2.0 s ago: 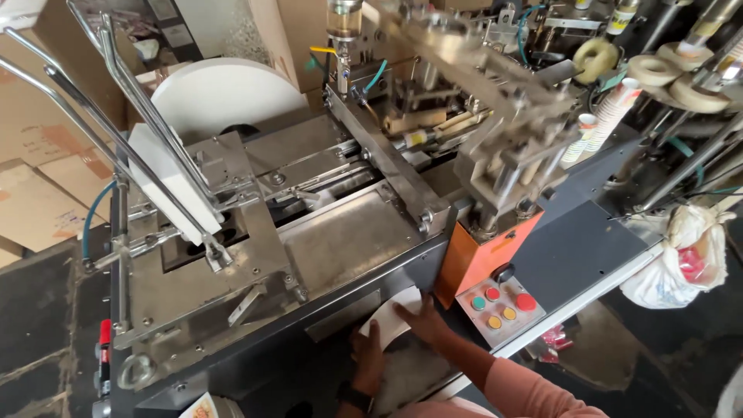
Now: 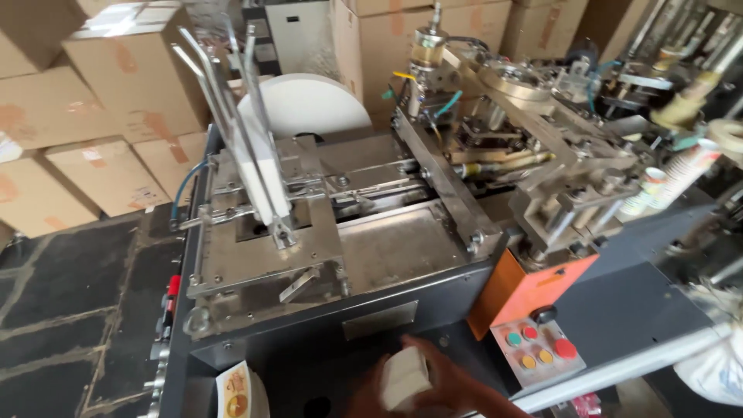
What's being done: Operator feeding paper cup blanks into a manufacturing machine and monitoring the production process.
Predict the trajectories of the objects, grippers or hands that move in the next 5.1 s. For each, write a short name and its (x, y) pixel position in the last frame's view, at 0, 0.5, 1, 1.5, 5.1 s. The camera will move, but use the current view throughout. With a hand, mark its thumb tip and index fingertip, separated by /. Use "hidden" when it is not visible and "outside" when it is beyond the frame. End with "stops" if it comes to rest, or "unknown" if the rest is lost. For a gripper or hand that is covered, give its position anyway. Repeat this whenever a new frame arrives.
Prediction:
stack of white paper cup blanks: (404, 376) (395, 373) (393, 379) (391, 386) hidden
left hand: outside/(379, 374) (404, 403)/(368, 348) (397, 408)/(372, 353) (388, 401)/(362, 356) (201, 133)/(214, 134)
right hand: (408, 411)/(400, 349) (404, 402)/(395, 343) (394, 406)/(395, 336) (406, 410)/(386, 350) (428, 366)/(427, 360)

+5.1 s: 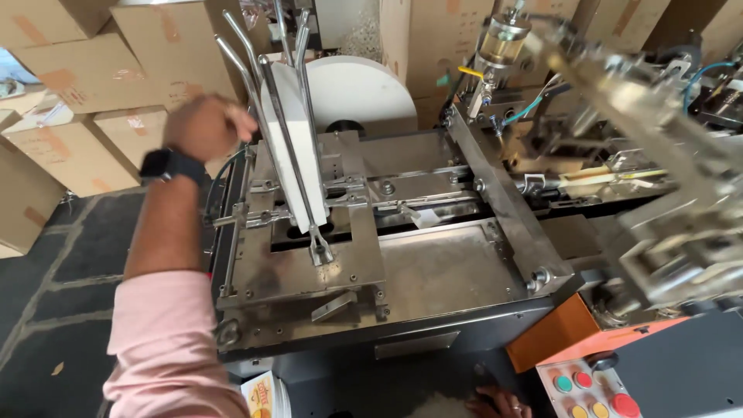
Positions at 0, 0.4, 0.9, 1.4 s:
left hand: (243, 139)/(258, 140) (269, 216)/(265, 202) outside outside
right hand: (473, 406)/(472, 400) outside/(484, 403) outside outside

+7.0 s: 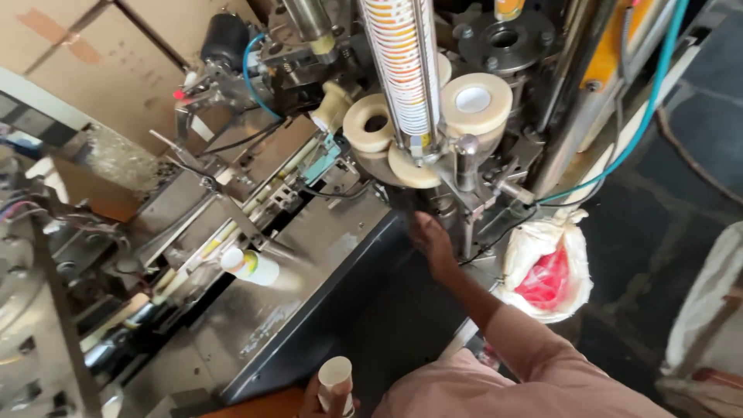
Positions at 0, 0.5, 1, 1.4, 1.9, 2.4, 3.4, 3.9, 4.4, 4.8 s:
short stack of green-printed paper cups: (251, 267) (251, 267) (251, 267) (251, 267) (251, 267) (251, 267) (251, 267) (251, 267) (236, 267) (283, 336)
stack of red-printed paper cups: hidden hidden (328, 401) (327, 405) (330, 402) (325, 395) outside (204, 316) (190, 292) (248, 360)
right hand: (428, 222)/(417, 215) (378, 184)/(374, 172) (395, 177)/(395, 165) (396, 179)/(400, 165) (400, 185)/(406, 165) (410, 209)/(414, 193) outside/(319, 379) (221, 314)/(226, 288) (210, 307)/(207, 247) (268, 378)/(261, 328)

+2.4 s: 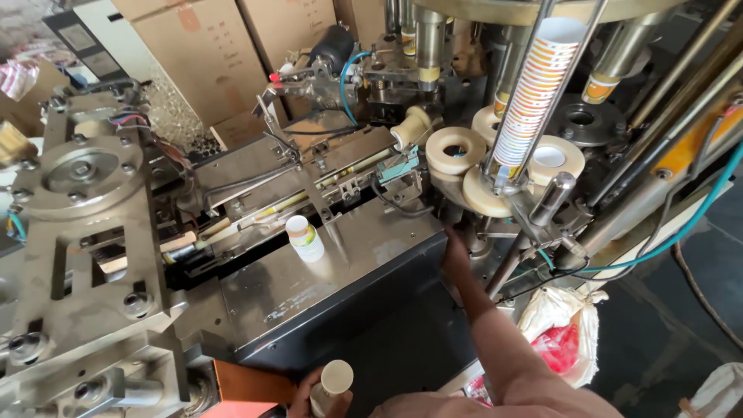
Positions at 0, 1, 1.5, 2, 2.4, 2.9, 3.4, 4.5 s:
short stack of green-printed paper cups: (304, 238) (304, 238) (304, 238) (289, 241) (312, 317) (323, 355) (314, 376) (314, 376)
stack of red-printed paper cups: (332, 388) (343, 385) (304, 250) (269, 241) (295, 318) (317, 355) (307, 374) (307, 374)
crumpled white paper cup: hidden (315, 408) outside outside hidden hidden hidden outside
left hand: (346, 392)/(328, 372) (332, 399)/(317, 373) (301, 417)/(286, 411) outside outside outside outside (360, 413)/(353, 402)
right hand: (441, 238)/(446, 226) (346, 401)/(348, 357) (300, 262)/(320, 237) (269, 265)/(291, 209) (299, 346)/(308, 296) (316, 383)/(322, 341) (349, 412)/(357, 365) outside/(358, 396)

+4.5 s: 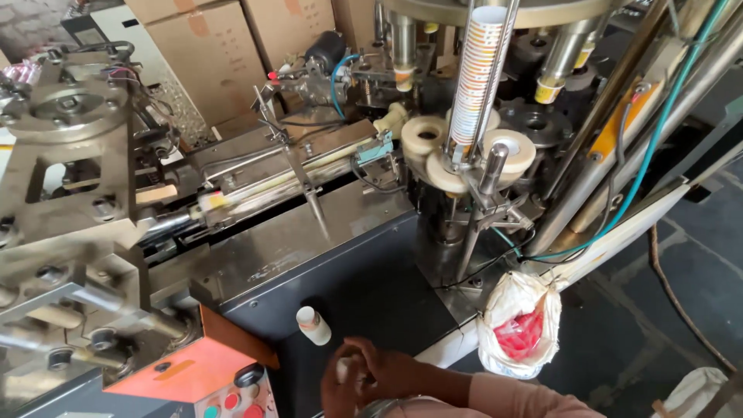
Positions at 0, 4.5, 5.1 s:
left hand: (352, 358)/(347, 352) outside (500, 399)/(495, 382)
right hand: (356, 396)/(352, 337) (504, 392)/(502, 387) (504, 371)/(504, 360)

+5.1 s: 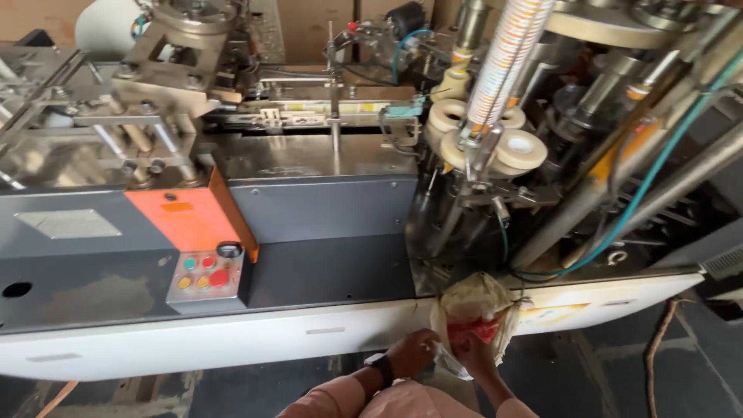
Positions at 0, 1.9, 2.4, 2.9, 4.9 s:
pink-printed clear plastic sleeve: (470, 332) hidden (465, 345) (408, 333) (347, 349)
left hand: (434, 349)/(436, 338) (446, 304)/(435, 309) (443, 326)/(444, 321) (381, 328)/(391, 333) (278, 366)/(275, 357)

